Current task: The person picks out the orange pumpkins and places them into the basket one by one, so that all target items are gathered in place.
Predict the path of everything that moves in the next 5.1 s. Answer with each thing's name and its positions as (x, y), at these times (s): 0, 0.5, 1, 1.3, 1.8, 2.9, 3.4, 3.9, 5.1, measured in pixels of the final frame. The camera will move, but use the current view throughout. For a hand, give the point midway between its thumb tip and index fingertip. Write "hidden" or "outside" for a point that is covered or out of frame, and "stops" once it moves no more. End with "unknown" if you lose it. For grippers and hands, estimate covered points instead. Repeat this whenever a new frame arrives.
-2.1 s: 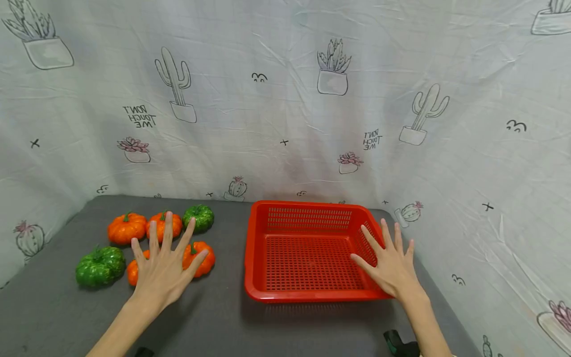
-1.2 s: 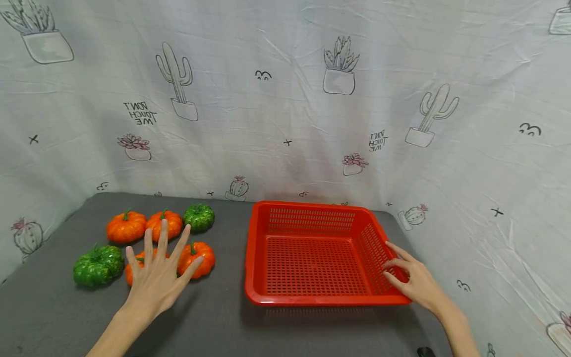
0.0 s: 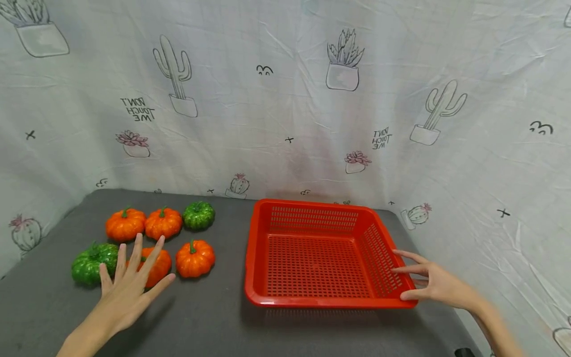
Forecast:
small orange pumpkin: (150, 267) (150, 267) (150, 267) (150, 267) (150, 267) (150, 267) (150, 267) (155, 265) (153, 250)
left hand: (163, 256) (160, 255) (133, 265) (101, 255) (92, 253) (137, 260) (151, 259) (158, 261) (158, 246)
right hand: (397, 283) (403, 299) stops

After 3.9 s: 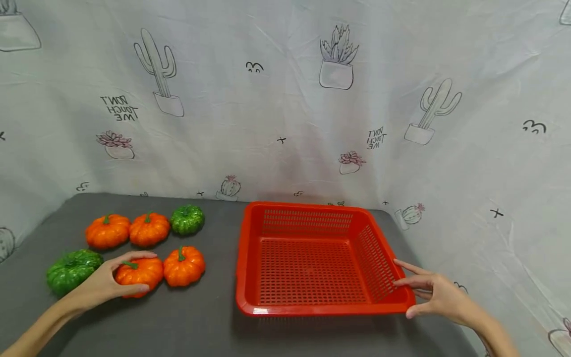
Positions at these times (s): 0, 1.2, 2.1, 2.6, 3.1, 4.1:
small orange pumpkin: (139, 275) (137, 259) (197, 241) (247, 227) (289, 208) (347, 198)
left hand: (143, 271) (142, 254) (207, 231) (257, 216) (298, 200) (356, 196)

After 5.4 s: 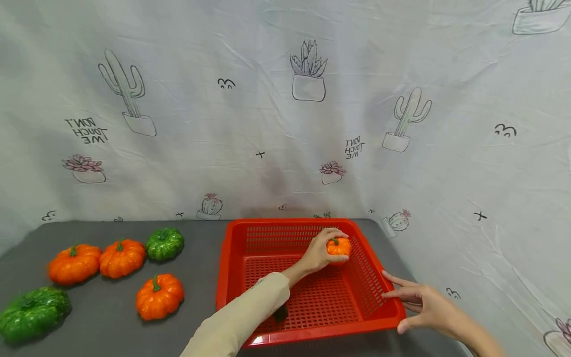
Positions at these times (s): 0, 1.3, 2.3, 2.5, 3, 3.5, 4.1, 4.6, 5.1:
small orange pumpkin: (338, 249) (335, 257) (333, 258) stops
left hand: (346, 250) (343, 256) (338, 253) (338, 253) (338, 253) (343, 205) (238, 278) (126, 277) (156, 282)

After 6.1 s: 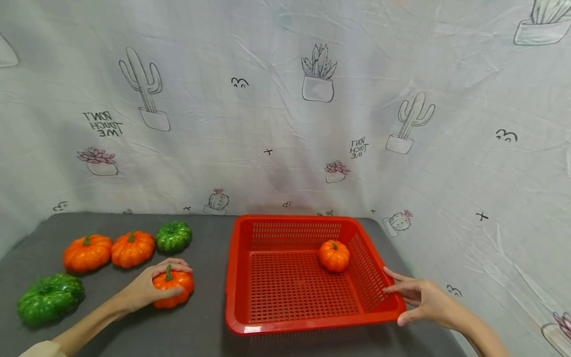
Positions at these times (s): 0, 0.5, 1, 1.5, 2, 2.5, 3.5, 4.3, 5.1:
small orange pumpkin: (172, 287) (173, 284) (170, 262) (201, 248) (244, 244) (296, 246) (343, 259) (355, 247) (360, 272)
left hand: (181, 282) (181, 275) (179, 248) (211, 235) (255, 233) (307, 237) (355, 251) (368, 248) (370, 275)

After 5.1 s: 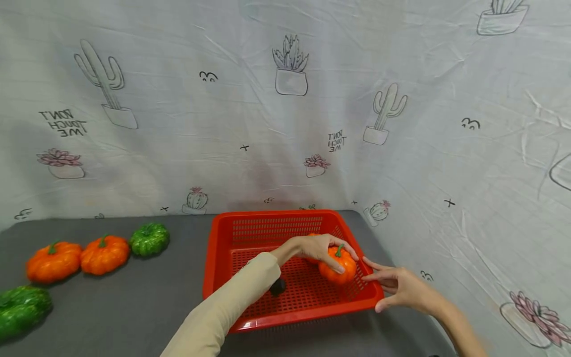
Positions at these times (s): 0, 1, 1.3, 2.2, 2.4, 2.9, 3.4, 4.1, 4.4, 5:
small orange pumpkin: (338, 266) (331, 283) (330, 283) (328, 287) stops
left hand: (348, 268) (340, 287) (340, 288) (337, 294) (337, 295) (337, 293) (337, 292) stops

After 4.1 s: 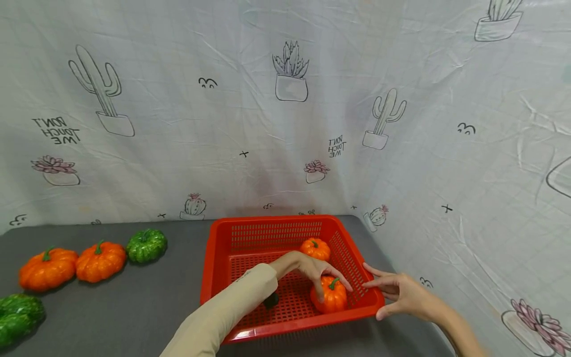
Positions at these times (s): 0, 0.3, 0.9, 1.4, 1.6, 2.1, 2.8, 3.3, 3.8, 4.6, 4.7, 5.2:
left hand: (336, 299) (336, 299) (333, 296) (335, 294) (333, 291) (330, 278) (313, 245) (259, 247) (206, 260) (65, 255) (67, 252) (94, 241)

